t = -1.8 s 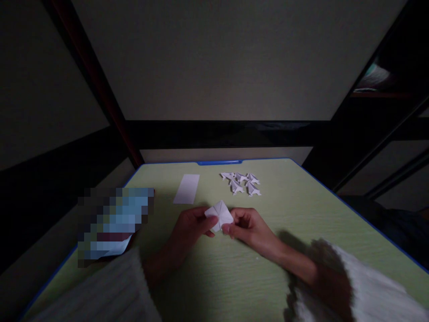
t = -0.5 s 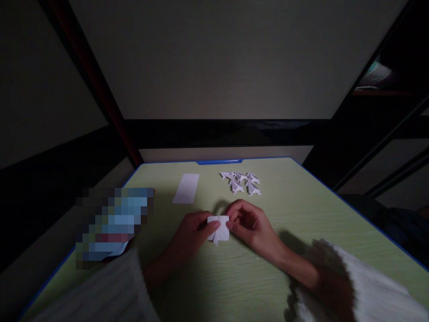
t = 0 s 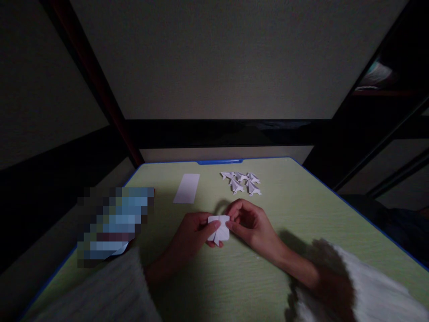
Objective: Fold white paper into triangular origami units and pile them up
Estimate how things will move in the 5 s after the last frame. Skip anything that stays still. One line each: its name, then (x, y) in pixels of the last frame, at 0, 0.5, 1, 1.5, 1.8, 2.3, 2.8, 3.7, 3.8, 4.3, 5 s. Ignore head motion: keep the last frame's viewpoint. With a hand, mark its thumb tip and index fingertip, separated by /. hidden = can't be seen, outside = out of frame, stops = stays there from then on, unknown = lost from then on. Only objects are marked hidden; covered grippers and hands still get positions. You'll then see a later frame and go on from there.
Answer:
white folded origami paper: (219, 228) (220, 234) (217, 241) (219, 243) (220, 243) (220, 240) (220, 238) (221, 233) (220, 233) stops
left hand: (222, 223)/(224, 229) (225, 229)/(224, 238) (223, 231)/(219, 244) (222, 235)/(217, 247) (224, 233)/(217, 246) (225, 234)/(218, 246) (223, 229)/(221, 243) (223, 229)/(224, 243) (223, 228)/(225, 242) (225, 228)/(225, 243) (226, 226)/(225, 241)
right hand: (226, 224)/(231, 219) (227, 226)/(230, 226) (225, 235)/(221, 235) (226, 235)/(224, 240) (223, 233)/(227, 236) (224, 231)/(228, 232) (226, 228)/(229, 229) (228, 224)/(230, 228) (228, 224)/(229, 228) stops

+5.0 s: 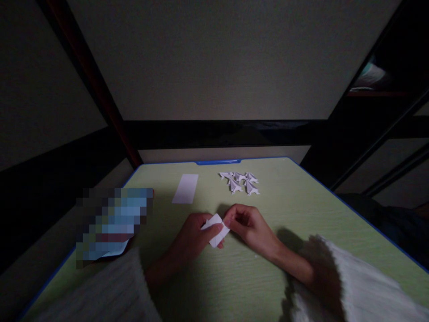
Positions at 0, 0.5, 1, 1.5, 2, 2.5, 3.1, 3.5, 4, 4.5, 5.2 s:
white folded origami paper: (216, 230) (214, 233) (218, 243) (212, 222) stops
left hand: (224, 225)/(223, 239) (224, 228)/(222, 239) (228, 241)/(224, 255) (219, 217)/(219, 224) (220, 216)/(219, 225) (221, 221)/(224, 224) (220, 222)/(225, 229) (222, 222)/(224, 231) (220, 221)/(223, 230) (219, 220)/(224, 225) (219, 218)/(224, 225)
right hand: (224, 221)/(226, 226) (221, 228)/(228, 240) (224, 235)/(233, 248) (218, 229)/(226, 222) (219, 228)/(222, 224) (221, 223)/(223, 221) (224, 224)/(220, 226) (224, 227)/(219, 229) (220, 227)/(226, 225) (222, 220)/(228, 232) (223, 219)/(229, 229)

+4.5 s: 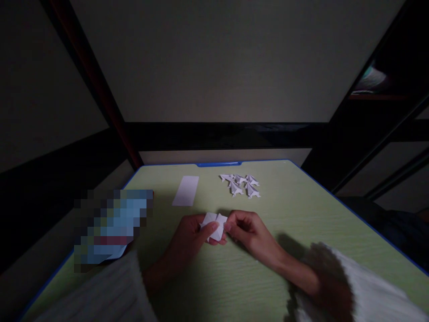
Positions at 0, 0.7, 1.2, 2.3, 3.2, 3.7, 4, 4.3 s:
white folded origami paper: (214, 226) (215, 226) (215, 229) (217, 231) (219, 233) (217, 230) (221, 236) (221, 236)
left hand: (221, 224)/(225, 229) (220, 221)/(225, 229) (223, 225)/(223, 235) (224, 227)/(225, 235) (222, 230)/(225, 235) (221, 228)/(223, 234) (224, 234)/(225, 239) (225, 232)/(225, 239)
right hand: (223, 225)/(229, 236) (224, 224)/(230, 233) (223, 225)/(229, 233) (223, 227)/(232, 237) (225, 232)/(231, 240) (225, 227)/(233, 238) (223, 235)/(230, 244) (224, 236)/(229, 245)

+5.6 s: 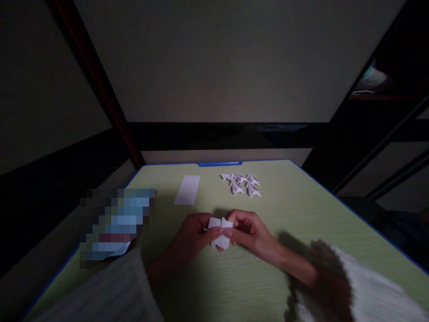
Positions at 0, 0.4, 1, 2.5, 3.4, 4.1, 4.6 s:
white folded origami paper: (220, 233) (220, 235) (222, 217) (217, 225) (219, 221) (220, 216) (221, 217)
left hand: (225, 230)/(224, 235) (219, 220)/(210, 234) (212, 205)/(216, 212) (220, 224)/(217, 216) (225, 228)/(222, 211) (224, 224)/(215, 207) (225, 226)/(216, 207)
right hand: (224, 231)/(230, 234) (223, 233)/(231, 237) (233, 221)/(226, 217) (220, 241)/(217, 240) (221, 227)/(227, 233) (222, 219)/(228, 229) (222, 223)/(227, 235)

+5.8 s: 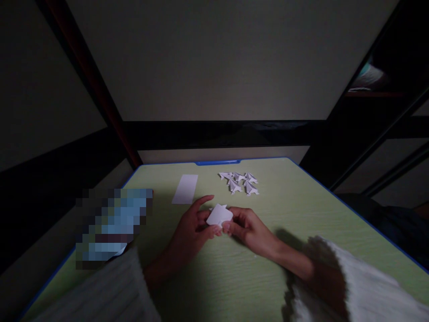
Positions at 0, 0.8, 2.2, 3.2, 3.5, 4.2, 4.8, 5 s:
white folded origami paper: (219, 216) (222, 217) (220, 224) (224, 224) (224, 226) (225, 228) stops
left hand: (221, 228)/(213, 198) (220, 228)/(213, 203) (217, 219)/(215, 218) (217, 224)/(224, 230) (218, 226)/(224, 233) (217, 229)/(229, 234) (216, 231)/(227, 239) (218, 234)/(227, 233)
right hand: (221, 225)/(224, 231) (219, 224)/(221, 228) (222, 219)/(226, 220) (228, 213)/(228, 217) (226, 217)/(227, 219) (225, 216)/(227, 221) (226, 218)/(228, 225) (227, 213)/(228, 223)

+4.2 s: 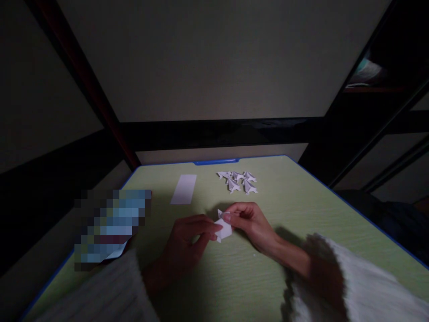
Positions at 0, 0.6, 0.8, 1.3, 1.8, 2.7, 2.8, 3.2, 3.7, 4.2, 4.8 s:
left hand: (215, 229)/(227, 234) (213, 231)/(225, 238) (215, 234)/(225, 233) (222, 224)/(223, 238) (221, 220)/(221, 233) (222, 219)/(221, 237) (222, 221)/(221, 238) (224, 224)/(221, 240) (221, 223)/(216, 239) (219, 215)/(221, 221) (220, 221)/(221, 232)
right hand: (222, 216)/(224, 220) (223, 217)/(226, 225) (225, 212)/(226, 222) (222, 213)/(225, 222) (218, 230)/(225, 216) (217, 235)/(223, 224) (217, 236)/(223, 225) (218, 237)/(223, 225) (220, 224)/(224, 227) (220, 220)/(217, 221) (217, 223)/(222, 227)

